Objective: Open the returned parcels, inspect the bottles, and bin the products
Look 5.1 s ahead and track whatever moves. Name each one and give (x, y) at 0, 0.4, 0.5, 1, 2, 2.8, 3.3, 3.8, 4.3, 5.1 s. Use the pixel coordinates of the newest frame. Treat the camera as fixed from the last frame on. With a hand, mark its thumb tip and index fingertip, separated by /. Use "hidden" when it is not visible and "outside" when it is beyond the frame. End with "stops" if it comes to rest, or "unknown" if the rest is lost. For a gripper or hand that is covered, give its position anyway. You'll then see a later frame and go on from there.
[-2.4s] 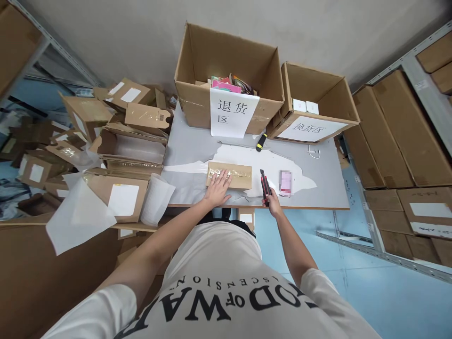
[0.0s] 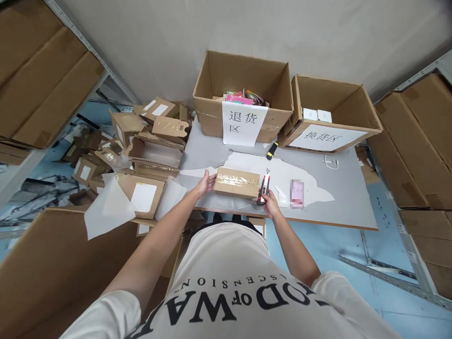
small brown cardboard parcel: (237, 183) (237, 183) (237, 182) (237, 179) (238, 180) (239, 180) (231, 176) (233, 174) stops
red and black utility knife: (264, 186) (264, 187) (264, 185) (264, 161) (260, 176) (254, 176) (235, 157) (253, 162) (272, 167) (264, 187)
left hand: (205, 169)/(218, 173) (206, 175)/(218, 175) (206, 176)/(218, 177) (216, 198)/(222, 191) (209, 175)/(219, 177) (220, 176)/(231, 177) (228, 190)/(229, 186) (232, 187)/(236, 185) (237, 189)/(234, 176) (236, 189)/(233, 163)
right hand: (262, 194)/(264, 190) (262, 193)/(263, 189) (263, 190)/(264, 186) (262, 168)/(264, 163) (258, 183)/(260, 178) (254, 184)/(255, 178) (243, 165)/(239, 160) unknown

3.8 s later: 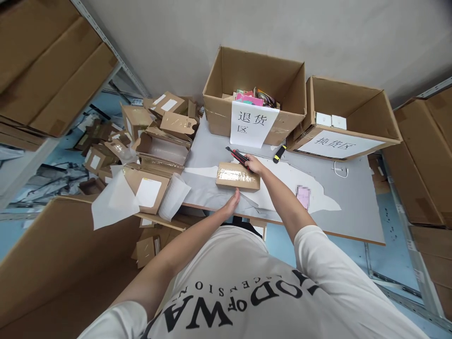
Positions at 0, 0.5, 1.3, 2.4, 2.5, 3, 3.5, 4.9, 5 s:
red and black utility knife: (263, 171) (282, 175) (271, 193) (272, 203) (272, 204) (280, 209) (279, 203) (265, 205) (265, 205)
left hand: (236, 190)/(240, 187) (241, 193)/(239, 179) (240, 192)/(239, 165) (237, 191)/(239, 166) (237, 191)/(240, 166) (236, 192)/(239, 166) (237, 193)/(239, 170) (235, 204)/(239, 183) (235, 205)/(239, 184)

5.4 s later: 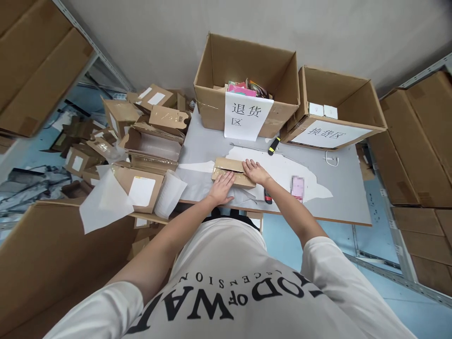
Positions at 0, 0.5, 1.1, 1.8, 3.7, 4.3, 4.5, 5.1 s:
left hand: (233, 197)/(236, 176) (233, 200)/(236, 177) (233, 191)/(234, 171) (220, 183)/(217, 163) (240, 168)/(235, 164) (238, 178)/(219, 159) (231, 184)/(212, 162) (227, 182)/(209, 163)
right hand: (245, 173)/(243, 163) (249, 153)/(251, 155) (252, 157)/(248, 150) (248, 186)/(247, 173) unknown

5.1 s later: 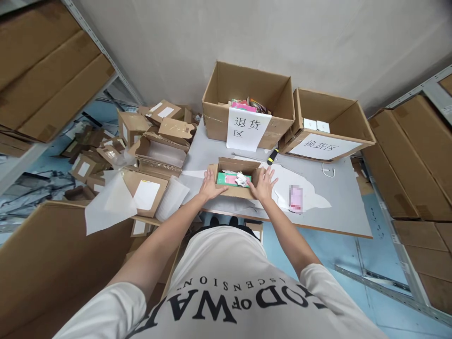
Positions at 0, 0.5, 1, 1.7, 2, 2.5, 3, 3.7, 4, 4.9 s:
small brown cardboard parcel: (235, 178) (235, 177) (237, 177) (237, 177) (236, 176) (237, 176) (236, 177) (235, 174) (233, 168) (233, 160)
crumpled white paper: (241, 179) (239, 178) (230, 168) (187, 172) stops
green and white product box: (232, 180) (232, 180) (232, 180) (232, 180) (232, 177) (234, 177) (234, 175) (229, 167) (238, 157) (263, 187)
left hand: (227, 188)/(212, 170) (225, 185)/(227, 170) (221, 167)/(227, 162) (205, 173)/(202, 164) (221, 193)/(224, 184) (217, 185)/(221, 190) (216, 186)/(219, 189) (216, 184)/(220, 187) (216, 178)/(220, 182) (223, 178)/(226, 167)
right hand: (249, 182)/(260, 168) (240, 183)/(238, 177) (235, 175)/(234, 163) (248, 185)/(242, 178) (247, 186)/(242, 178) (248, 185)/(243, 177) (224, 183)/(218, 180) (237, 180)/(229, 169) (243, 171)/(240, 157) (259, 196)/(267, 187)

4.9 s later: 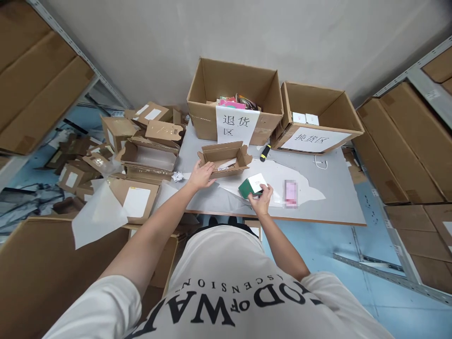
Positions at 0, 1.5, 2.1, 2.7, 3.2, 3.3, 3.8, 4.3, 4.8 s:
green and white product box: (252, 186) (244, 191) (244, 190) (242, 190) (245, 190) stops
left hand: (215, 178)/(217, 167) (246, 204)/(242, 179) (247, 200)/(241, 179) (246, 201)/(241, 180) (246, 200)/(244, 181) (246, 200)/(243, 179) (236, 206)/(247, 201) (237, 195)/(247, 199) (241, 194)/(246, 199)
right hand: (252, 194)/(260, 185) (246, 199)/(243, 184) (246, 199)/(243, 183) (248, 194)/(244, 183) (250, 176)/(250, 179) (253, 176)/(254, 174) (254, 200)/(246, 197) (252, 193)/(247, 194) (254, 191)/(249, 191)

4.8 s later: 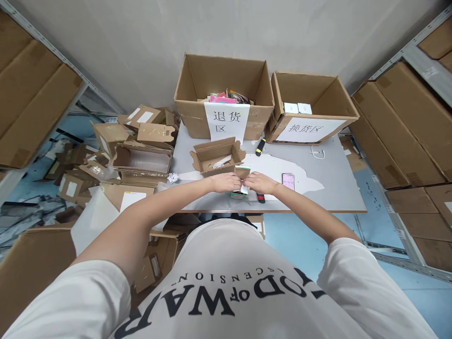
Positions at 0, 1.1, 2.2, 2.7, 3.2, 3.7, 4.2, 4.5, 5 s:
cream bottle with silver cap: hidden (240, 186) (239, 187) (237, 185) (239, 184) (243, 177) (243, 170) (246, 184) (248, 189)
left hand: (236, 190)/(241, 195) (233, 199)/(236, 184) (239, 197)/(236, 180) (237, 196)/(235, 181) (241, 196)/(236, 180) (244, 197)/(236, 178) (236, 191)/(236, 169) (244, 205)/(243, 190) (244, 207)/(246, 195)
right hand: (250, 187)/(244, 187) (255, 195)/(248, 185) (238, 191)/(244, 185) (236, 192)/(242, 181) (239, 188)/(243, 180) (247, 172)/(251, 165) (252, 149)/(256, 143) (257, 156)/(252, 154) (276, 160)/(255, 159)

